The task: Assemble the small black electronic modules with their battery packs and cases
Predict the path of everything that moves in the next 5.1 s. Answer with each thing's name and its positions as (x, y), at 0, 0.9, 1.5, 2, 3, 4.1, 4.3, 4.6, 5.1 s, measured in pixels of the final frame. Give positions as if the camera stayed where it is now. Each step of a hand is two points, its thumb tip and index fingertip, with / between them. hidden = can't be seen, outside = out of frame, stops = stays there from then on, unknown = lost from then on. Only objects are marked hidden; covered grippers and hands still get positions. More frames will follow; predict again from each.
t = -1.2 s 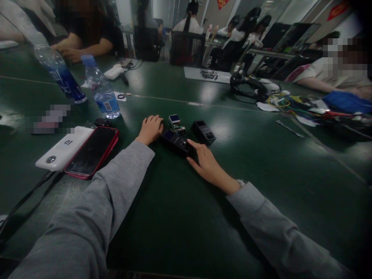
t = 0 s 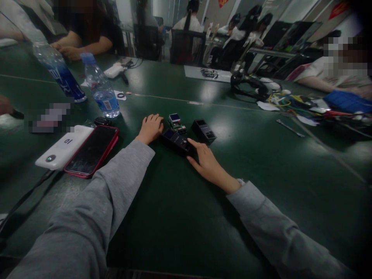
green circuit board module with screen: (177, 122) (177, 122) (177, 122) (177, 122) (179, 127) (165, 136) stops
black plastic case: (177, 141) (177, 140) (176, 143) (177, 143) (176, 150) (190, 135) (199, 129) (199, 131) (191, 134)
left hand: (162, 124)/(164, 119) (163, 124)/(163, 119) (163, 124)/(163, 119) (164, 123)/(167, 121) (176, 125)/(175, 119) (167, 119)/(168, 120) (167, 119)/(166, 124) (165, 117)/(157, 124) (162, 118)/(151, 121)
right hand: (189, 157)/(188, 138) (189, 158)/(188, 139) (187, 158)/(188, 138) (183, 155)/(187, 135) (182, 163)/(180, 143) (193, 146)/(199, 132) (199, 143)/(208, 128) (203, 140)/(206, 128) (207, 138)/(201, 137)

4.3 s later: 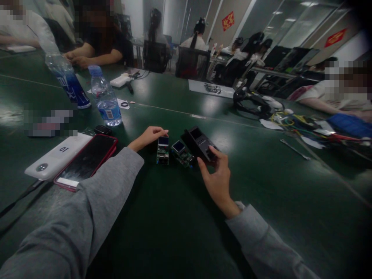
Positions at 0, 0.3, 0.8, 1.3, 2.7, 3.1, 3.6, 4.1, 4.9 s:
black plastic case: (206, 146) (206, 146) (206, 146) (206, 146) (206, 146) (205, 145) (199, 152) (193, 142) (199, 144)
black plastic case: (201, 145) (200, 146) (192, 148) (192, 148) (187, 151) (188, 155) (190, 152) (185, 143) (200, 139)
green circuit board module with screen: (183, 153) (183, 153) (183, 153) (185, 147) (179, 147) (177, 152) (176, 152) (171, 147) (174, 145)
left hand: (168, 132)/(167, 137) (167, 130)/(158, 136) (163, 131)/(152, 132) (163, 132)/(153, 134) (179, 140)/(183, 137) (179, 139)/(182, 138) (178, 140)/(181, 138) (173, 134)/(176, 132) (184, 133)/(182, 138)
right hand: (200, 161)/(211, 147) (204, 158)/(208, 146) (209, 158)/(202, 155) (194, 164)/(186, 151) (186, 165)/(184, 152) (208, 151)/(212, 136) (193, 168)/(204, 148) (186, 158)/(194, 139) (217, 151)/(224, 138)

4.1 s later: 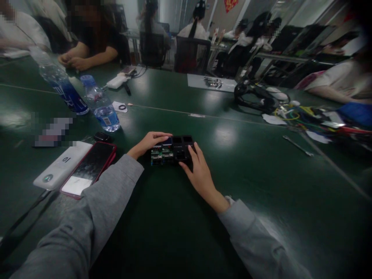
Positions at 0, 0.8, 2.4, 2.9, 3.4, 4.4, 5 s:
black plastic case: (189, 146) (193, 151) (201, 148) (203, 151) (203, 151) (203, 151) hidden
black plastic case: (179, 150) (188, 148) stops
left hand: (169, 138)/(172, 135) (177, 142)/(176, 145) (189, 186)/(188, 190) (190, 195)/(199, 192) (198, 208)/(200, 198) (181, 122)/(198, 116) (173, 124)/(183, 124)
right hand: (182, 162)/(190, 144) (211, 157)/(218, 143) (201, 159)/(202, 141) (170, 189)/(165, 182) (190, 172)/(179, 177) (173, 124)/(159, 119) (173, 120)/(161, 120)

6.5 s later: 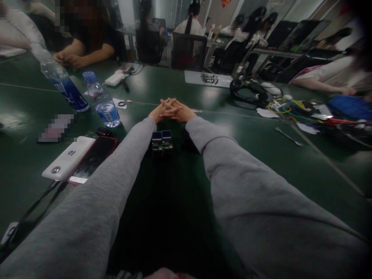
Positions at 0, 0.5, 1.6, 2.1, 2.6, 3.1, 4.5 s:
black plastic case: hidden hidden (194, 146) (207, 148) (198, 146) (188, 147) (195, 149)
black plastic case: (185, 139) (185, 139) (185, 139) (185, 139) (185, 142) (176, 143) (178, 145)
left hand: (173, 123)/(184, 113) (155, 100)/(149, 92) (160, 135)/(161, 132) (159, 134)/(161, 132) (158, 132)/(162, 133) stops
right hand: (171, 117)/(161, 114) (181, 115)/(181, 101) (190, 150)/(188, 140) (203, 141)/(204, 135) (200, 142)/(202, 132) (183, 152)/(183, 139) (191, 152)/(196, 137)

